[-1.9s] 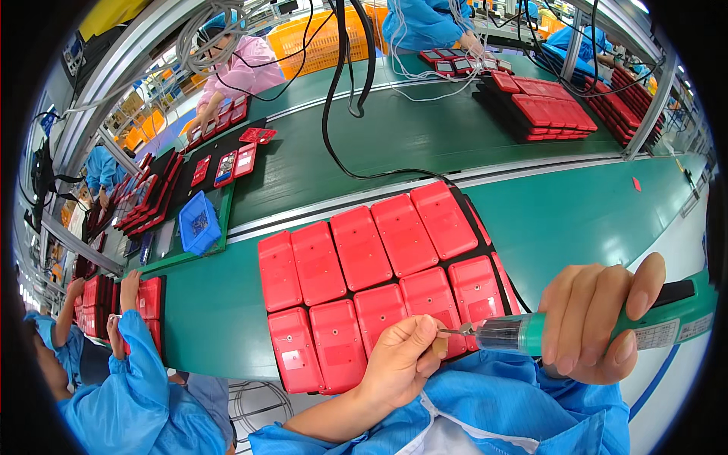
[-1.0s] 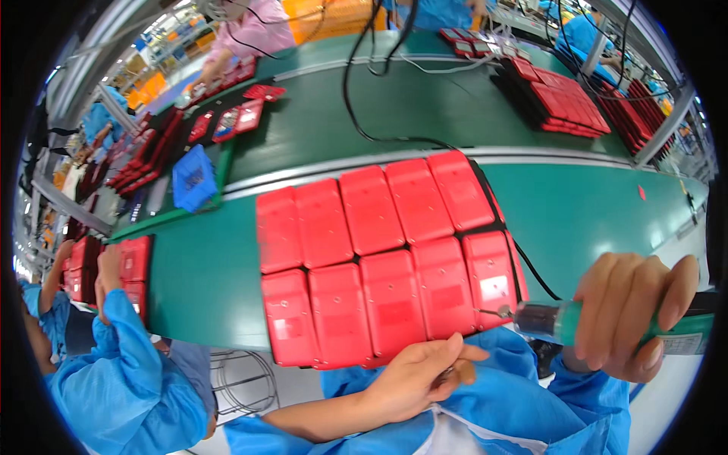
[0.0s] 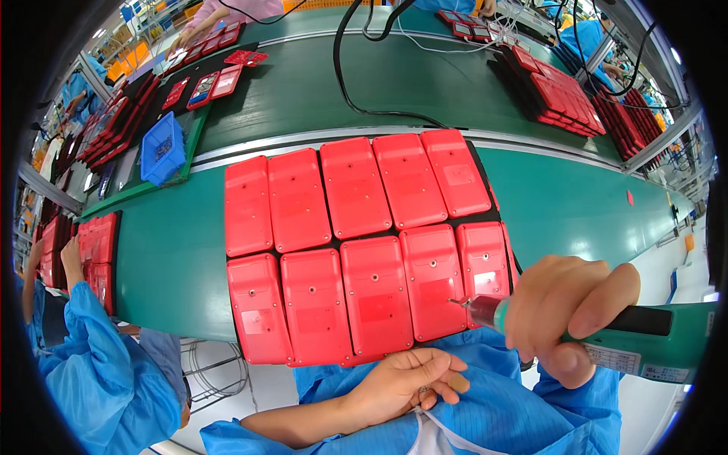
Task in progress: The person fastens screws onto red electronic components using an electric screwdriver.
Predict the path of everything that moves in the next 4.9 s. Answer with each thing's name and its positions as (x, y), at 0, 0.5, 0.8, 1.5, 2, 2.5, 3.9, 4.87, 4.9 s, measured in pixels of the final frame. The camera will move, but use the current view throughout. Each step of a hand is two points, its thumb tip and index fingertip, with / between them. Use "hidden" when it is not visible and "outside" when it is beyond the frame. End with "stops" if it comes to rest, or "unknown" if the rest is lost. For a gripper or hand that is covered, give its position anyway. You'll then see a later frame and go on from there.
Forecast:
green electric screwdriver: (614, 333) (612, 337) (633, 367) (622, 403) (610, 430) (567, 404) (644, 252) (516, 448) (508, 454)
handful of small screws: (423, 394) (411, 398) (402, 400) hidden hidden (386, 399) hidden hidden hidden
left hand: (439, 356)/(461, 361) (425, 373)/(450, 367) (415, 365)/(424, 383) (396, 339)/(418, 359) (399, 351)/(427, 373) (391, 370)/(410, 374) (355, 366)/(369, 375) (357, 364)/(381, 386) (355, 364)/(380, 386)
right hand: (550, 366)/(585, 319) (510, 351)/(558, 329) (573, 389)/(628, 338) unknown

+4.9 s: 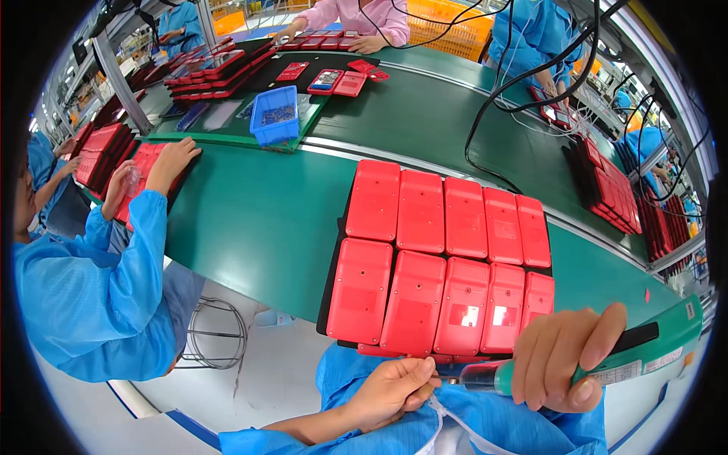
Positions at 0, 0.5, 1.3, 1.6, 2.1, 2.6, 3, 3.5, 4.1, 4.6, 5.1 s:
green electric screwdriver: (603, 358) (573, 394) (545, 345) (537, 310) (586, 297) (596, 300) (605, 313) (629, 334) (614, 358) (587, 370) (577, 384)
handful of small screws: hidden hidden (406, 379) (405, 379) (396, 396) hidden hidden hidden hidden hidden hidden
left hand: (426, 358)/(438, 384) (419, 348)/(442, 375) (405, 342)/(441, 360) (406, 342)/(439, 364) (403, 380)/(424, 375) (380, 362)/(395, 366) (399, 359)/(411, 363) (386, 354)/(402, 362) (384, 344)/(401, 364) (387, 348)/(406, 371) (393, 352)/(406, 366)
right hand: (583, 389)/(593, 348) (547, 441)/(575, 394) (520, 382)/(542, 327) (491, 330)/(519, 287) (466, 329)/(481, 324) (547, 358)/(551, 324) (561, 370)/(566, 332) (561, 374)/(588, 336) (586, 377)/(597, 329) (574, 400)/(586, 354) (565, 417)/(584, 362)

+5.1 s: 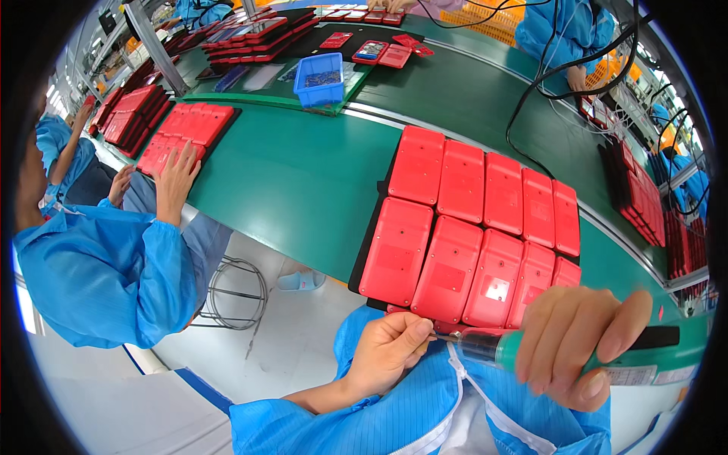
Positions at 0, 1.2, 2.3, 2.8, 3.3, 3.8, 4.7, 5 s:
green electric screwdriver: (609, 355) (479, 255) (650, 221) (601, 277) (605, 262) (602, 266) (571, 222) (458, 180)
black tray of red components: (483, 227) (483, 227) (486, 233) (486, 239) (505, 229) (535, 227) (436, 171) (338, 134)
left hand: (421, 320)/(432, 336) (354, 292)/(375, 302) (332, 278)/(362, 313) (339, 275)/(357, 315) (328, 262)/(358, 280) (321, 264)/(322, 314) (233, 244)/(267, 243) (181, 219)/(191, 200)
right hand: (597, 388)/(615, 334) (415, 278)/(458, 214) (641, 224)/(625, 191) (598, 281)/(592, 267) (597, 265)/(593, 258) (596, 272)/(591, 266) (569, 221)/(557, 209) (432, 178)/(434, 175)

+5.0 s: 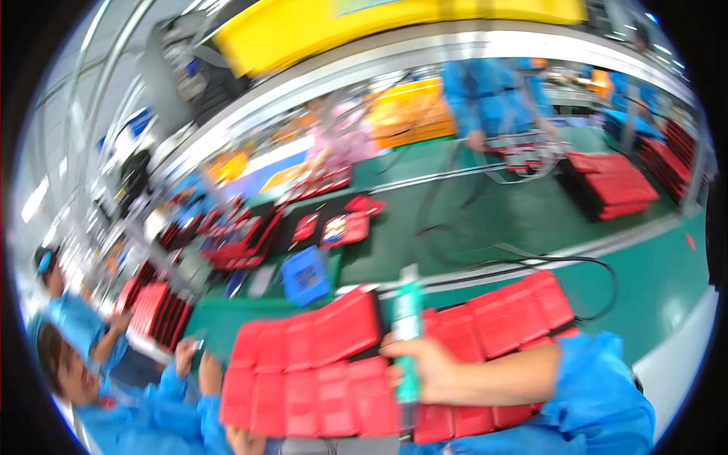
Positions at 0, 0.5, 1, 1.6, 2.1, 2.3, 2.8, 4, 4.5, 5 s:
green electric screwdriver: (407, 341) (333, 345) (385, 335) (613, 238) (622, 219) (609, 218) (596, 235) (609, 220) (596, 225) (598, 227)
black tray of red components: (309, 369) (294, 344) (281, 321) stops
left hand: (240, 418)/(242, 404) (252, 391)/(252, 376) (296, 394)/(307, 380) (421, 360)/(436, 357) (504, 306)/(513, 309) (501, 304)/(515, 311) (498, 303)/(514, 313) (511, 308)/(522, 305) (512, 314)/(522, 310) (509, 312)/(519, 312)
right hand: (388, 351)/(390, 347) (313, 366)/(315, 364) (369, 336)/(368, 343) (612, 280)/(587, 265) (618, 218)/(613, 198) (607, 218)/(602, 200) (594, 243)/(597, 225) (588, 235)/(592, 217) (564, 248)/(568, 232) (560, 254)/(566, 240)

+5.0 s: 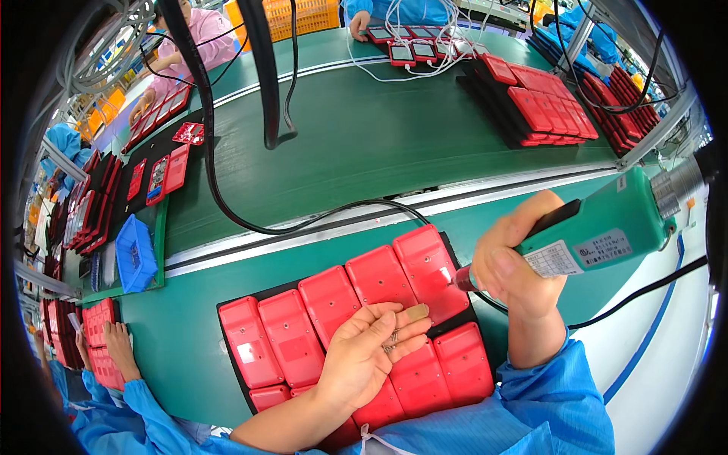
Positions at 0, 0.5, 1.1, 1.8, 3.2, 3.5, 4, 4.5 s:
green electric screwdriver: (586, 233) (628, 269) (618, 316) (597, 347) (598, 367) (577, 327) (546, 326) (535, 336)
handful of small screws: (390, 340) (399, 340) hidden hidden (380, 346) (342, 377) (337, 378) (323, 378)
left hand: (387, 312)/(405, 308) (398, 315)/(412, 311) (399, 318)/(415, 315) (389, 311)/(409, 325) (378, 315)/(398, 304) (332, 342)/(351, 344) (330, 348)/(350, 337) (310, 345)/(329, 360)
right hand: (493, 255)/(512, 230) (576, 275)/(582, 246) (594, 339)/(613, 290) (573, 378)/(604, 333) (571, 395)/(609, 353) (517, 337)/(549, 296) (460, 334)/(488, 300) (419, 345)/(435, 322)

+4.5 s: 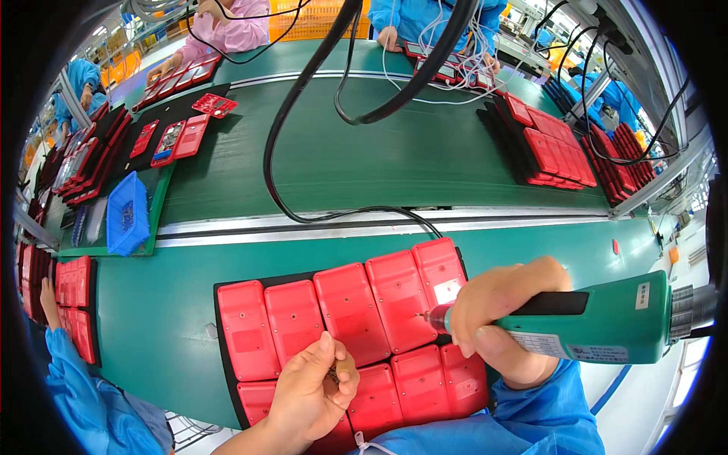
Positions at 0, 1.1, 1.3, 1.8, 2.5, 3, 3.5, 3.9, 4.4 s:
green electric screwdriver: (574, 318) (562, 302) (559, 317) (576, 279) (570, 405) (571, 409) (569, 400) (569, 405) (561, 416)
handful of small screws: (333, 373) (350, 362) (354, 367) (362, 377) (357, 368) (354, 370) hidden hidden hidden
left hand: (322, 337)/(342, 355) (340, 339)/(371, 322) (347, 346)/(372, 325) (357, 348)/(376, 342) (344, 336)/(377, 326) (354, 340)/(371, 325) (360, 346)/(372, 329) (357, 344)/(373, 335) (354, 338)/(370, 348)
right hand: (468, 333)/(491, 307) (477, 314)/(491, 294) (464, 327)/(479, 312) (495, 281)/(520, 243) (547, 416)/(579, 360) (573, 418)/(595, 368) (570, 413)/(589, 358) (581, 416)/(597, 365) (566, 430)/(594, 381)

